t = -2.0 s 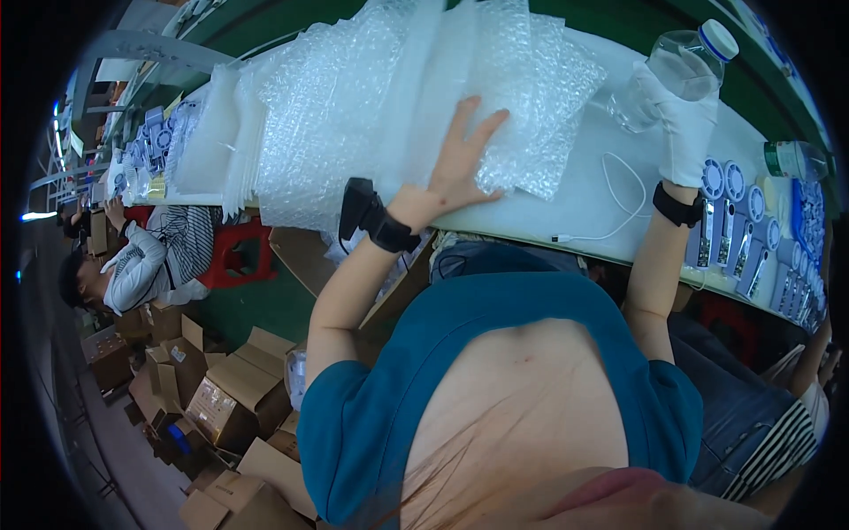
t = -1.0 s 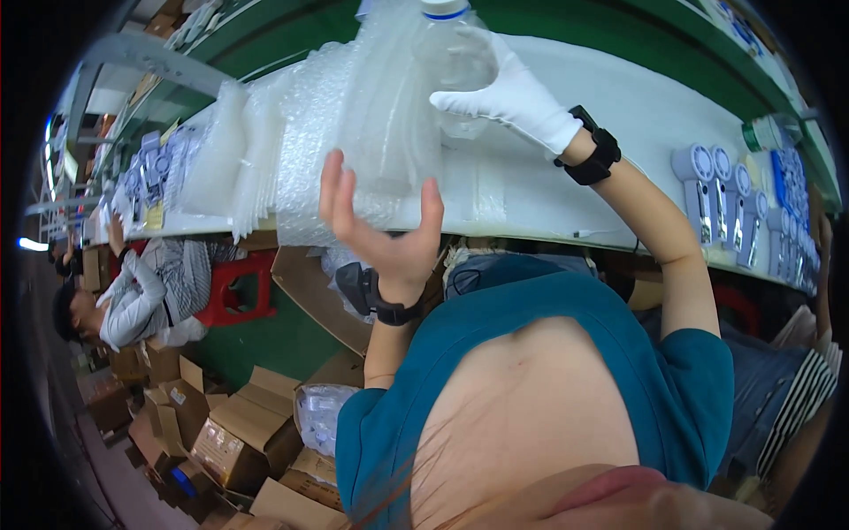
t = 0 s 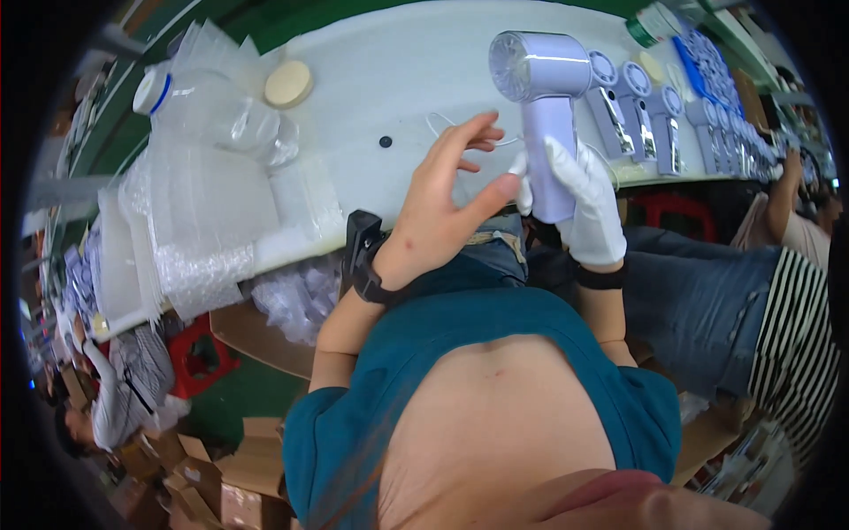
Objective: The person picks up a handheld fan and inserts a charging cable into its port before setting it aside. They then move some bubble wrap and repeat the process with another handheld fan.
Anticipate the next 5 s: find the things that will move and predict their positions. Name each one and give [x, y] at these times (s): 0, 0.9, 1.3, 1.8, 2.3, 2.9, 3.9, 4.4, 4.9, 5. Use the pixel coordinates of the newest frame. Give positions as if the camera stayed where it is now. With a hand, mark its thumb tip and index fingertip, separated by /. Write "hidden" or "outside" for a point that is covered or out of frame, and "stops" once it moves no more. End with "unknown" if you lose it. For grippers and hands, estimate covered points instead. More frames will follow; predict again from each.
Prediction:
white charging cable: [444, 126] [447, 182] [389, 129] [419, 143] [482, 180] [466, 176] [504, 197] [485, 210] [486, 215] [475, 203]
lavender handheld fan: [547, 113] [543, 127] [538, 138] [566, 125] [552, 129] [536, 132] [558, 120] [540, 115] outside outside
left hand: [508, 180]/[497, 127] [450, 239]/[466, 231] [351, 96]/[375, 80] [196, 210]/[234, 88] [444, 136]/[434, 90] [431, 161]/[455, 148] [520, 185]/[502, 223] [512, 171]/[494, 212] [460, 128]/[485, 157] [439, 124]/[467, 151]
right hand: [556, 143]/[526, 141] [574, 152]/[511, 143] [585, 137]/[515, 165] [607, 119]/[547, 149] [582, 114]/[516, 131] [558, 125]/[500, 166] [563, 114]/[546, 109] [535, 114]/[520, 118] outside outside

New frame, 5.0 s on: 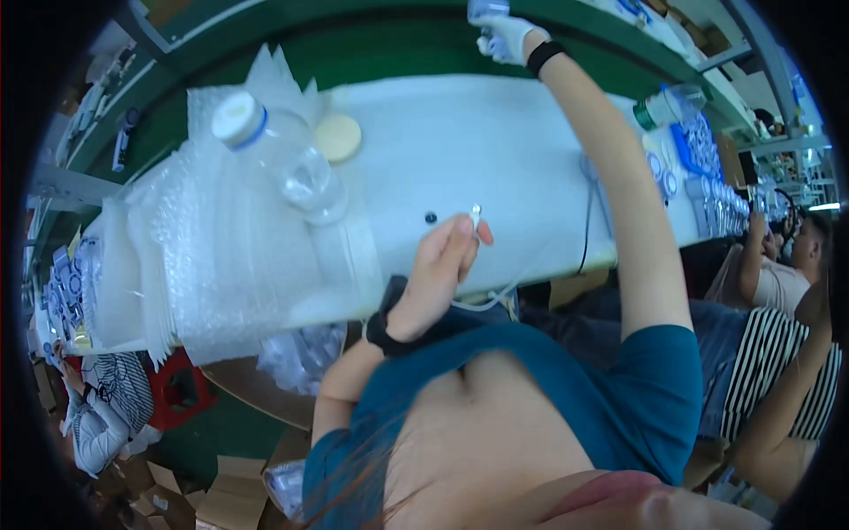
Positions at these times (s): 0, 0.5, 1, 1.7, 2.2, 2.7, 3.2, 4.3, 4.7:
white charging cable: [497, 298] [543, 259] [561, 275] [487, 301] [500, 315] [530, 295] [550, 287] [479, 317] [470, 308]
lavender handheld fan: [487, 16] [494, 45] [494, 45] [494, 45] [494, 45] [494, 45] [494, 45] hidden hidden
lavender handheld fan: hidden [674, 162] [687, 238] [536, 300] [466, 180] [418, 161] stops
lavender handheld fan: [656, 204] [656, 204] [656, 204] [656, 204] [656, 204] [656, 194] [686, 223] [529, 271] [536, 249]
left hand: [468, 218]/[487, 242] [486, 229]/[499, 257] [517, 255]/[520, 284] [545, 275]/[503, 239] [407, 251]/[428, 278] [447, 247]/[451, 285] [481, 252]/[478, 284] [500, 213]/[492, 217] [433, 226]/[461, 234]
right hand: [475, 23]/[478, 31] [660, 151]/[675, 150] [676, 248]/[667, 238] [537, 328]/[492, 306] [466, 171]/[442, 180] [635, 171]/[645, 154] [675, 223]/[666, 211] [532, 271]/[509, 259] [541, 252]/[512, 244]

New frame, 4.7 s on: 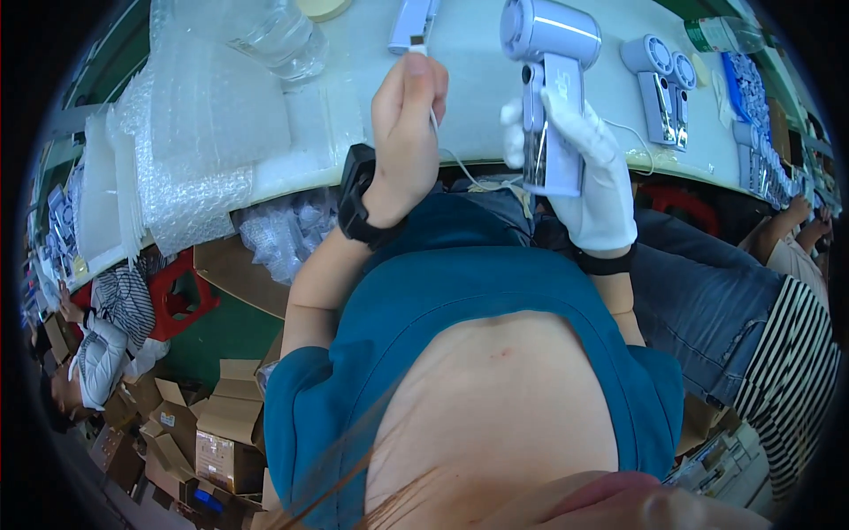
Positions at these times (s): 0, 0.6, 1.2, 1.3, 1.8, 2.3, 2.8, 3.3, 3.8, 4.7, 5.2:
white charging cable: [464, 170] [498, 194] [484, 181] [480, 187] [475, 181] [467, 199] [458, 196] [465, 195] [470, 190] [505, 186] [535, 164]
lavender handheld fan: [552, 90] [584, 77] [591, 64] [592, 63] [604, 81] [577, 75] [559, 74] [562, 82] [580, 94] outside outside
left hand: [416, 60]/[457, 82] [519, 122]/[519, 182] [499, 95]/[494, 158] [491, 87]/[485, 151] [483, 83]/[464, 140] [476, 99]/[456, 147] [459, 113]/[445, 157] [446, 102]/[442, 147] [478, 102]/[462, 151] [437, 91]/[452, 127] [496, 81]/[496, 124]
right hand: [560, 102]/[522, 94] [614, 74]/[575, 41] [611, 73]/[597, 32] [607, 75]/[602, 29] [570, 94]/[594, 37] [550, 81]/[553, 46] [520, 87]/[517, 53] [512, 93]/[519, 56] [549, 120]/[565, 72] outside outside

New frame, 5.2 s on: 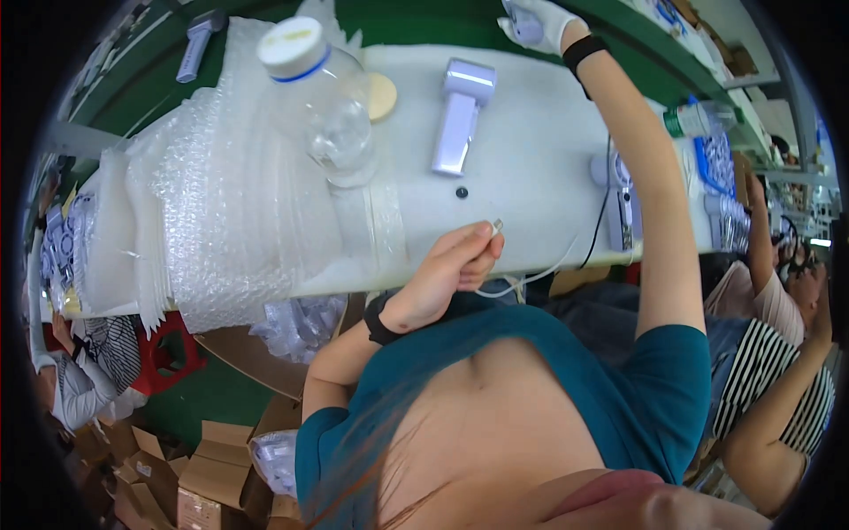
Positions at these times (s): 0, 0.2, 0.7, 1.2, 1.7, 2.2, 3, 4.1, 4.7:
white charging cable: [524, 282] [505, 276] [532, 264] [554, 278] [513, 312] [523, 301] hidden [456, 274] [468, 287]
lavender handheld fan: [524, 20] [457, 28] hidden hidden hidden hidden hidden hidden hidden
lavender handheld fan: hidden hidden [603, 161] [635, 191] [542, 244] [567, 192] [573, 193] [479, 195] [485, 217]
left hand: [487, 225]/[491, 258] [443, 239]/[453, 266] [473, 241]/[479, 271] [518, 250]/[518, 281] [547, 237]/[517, 238] [540, 279]/[527, 295] unknown
right hand: [510, 10]/[503, 14] outside [596, 170]/[604, 161] [641, 197]/[620, 181] [587, 247]/[532, 283] [578, 185]/[560, 188] [544, 203]/[532, 197] [506, 187]/[476, 181] [512, 241]/[480, 214]

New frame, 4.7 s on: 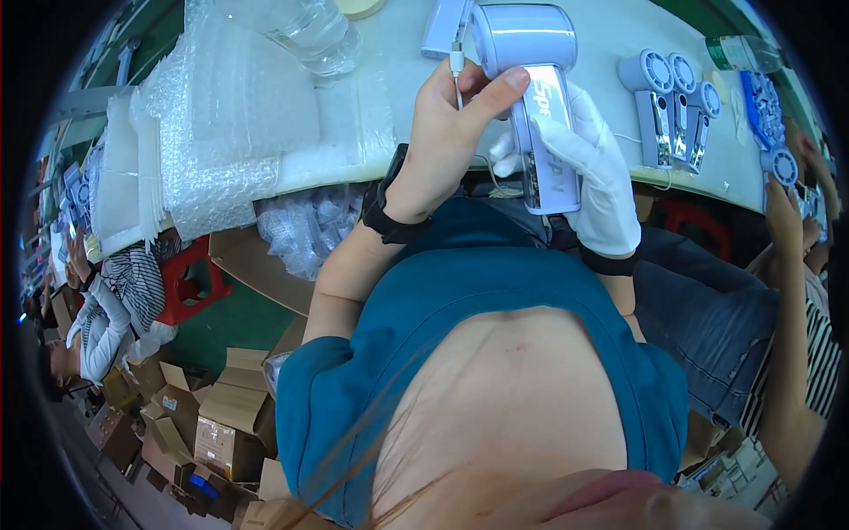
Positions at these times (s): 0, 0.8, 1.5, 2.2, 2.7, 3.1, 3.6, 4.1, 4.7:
white charging cable: [488, 166] [520, 183] [575, 178] [539, 134] [559, 180] [563, 194] [560, 178] [551, 165] [549, 176]
lavender handheld fan: [537, 99] outside hidden hidden hidden hidden hidden hidden hidden
lavender handheld fan: [702, 125] [700, 120] [700, 119] [630, 153] [655, 126] [636, 107] [631, 100] [630, 97] [644, 101]
left hand: [523, 81]/[490, 85] [416, 62]/[439, 113] [510, 107]/[499, 155] [607, 134]/[562, 108] [524, 97]/[530, 130] [588, 182]/[563, 201] [583, 180]/[557, 185] [580, 160]/[561, 170] [564, 158]/[554, 175]
right hand: [555, 115]/[526, 84] outside [685, 123]/[707, 127] [630, 182]/[589, 158] [669, 110]/[624, 105] [648, 74]/[614, 78] [646, 68]/[614, 74] [637, 75]/[611, 71] [631, 85]/[610, 68]

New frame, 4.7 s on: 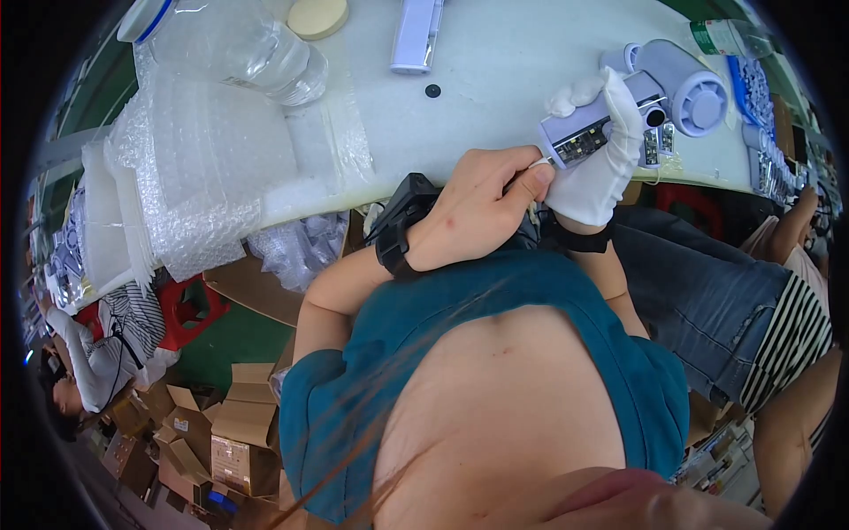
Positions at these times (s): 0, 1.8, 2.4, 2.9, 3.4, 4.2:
white charging cable: [533, 192] [534, 193] [530, 186] [526, 180] [524, 176] [537, 173]
lavender handheld fan: [630, 109] [619, 123] [603, 116] [616, 114] [607, 116] [595, 112]
left hand: [547, 174]/[539, 190] [556, 187]/[544, 209] unknown
right hand: [616, 93]/[593, 75] [620, 102]/[597, 105] [600, 93]/[578, 97] [614, 92]/[588, 94] [618, 86]/[596, 94] [611, 76]/[587, 96]

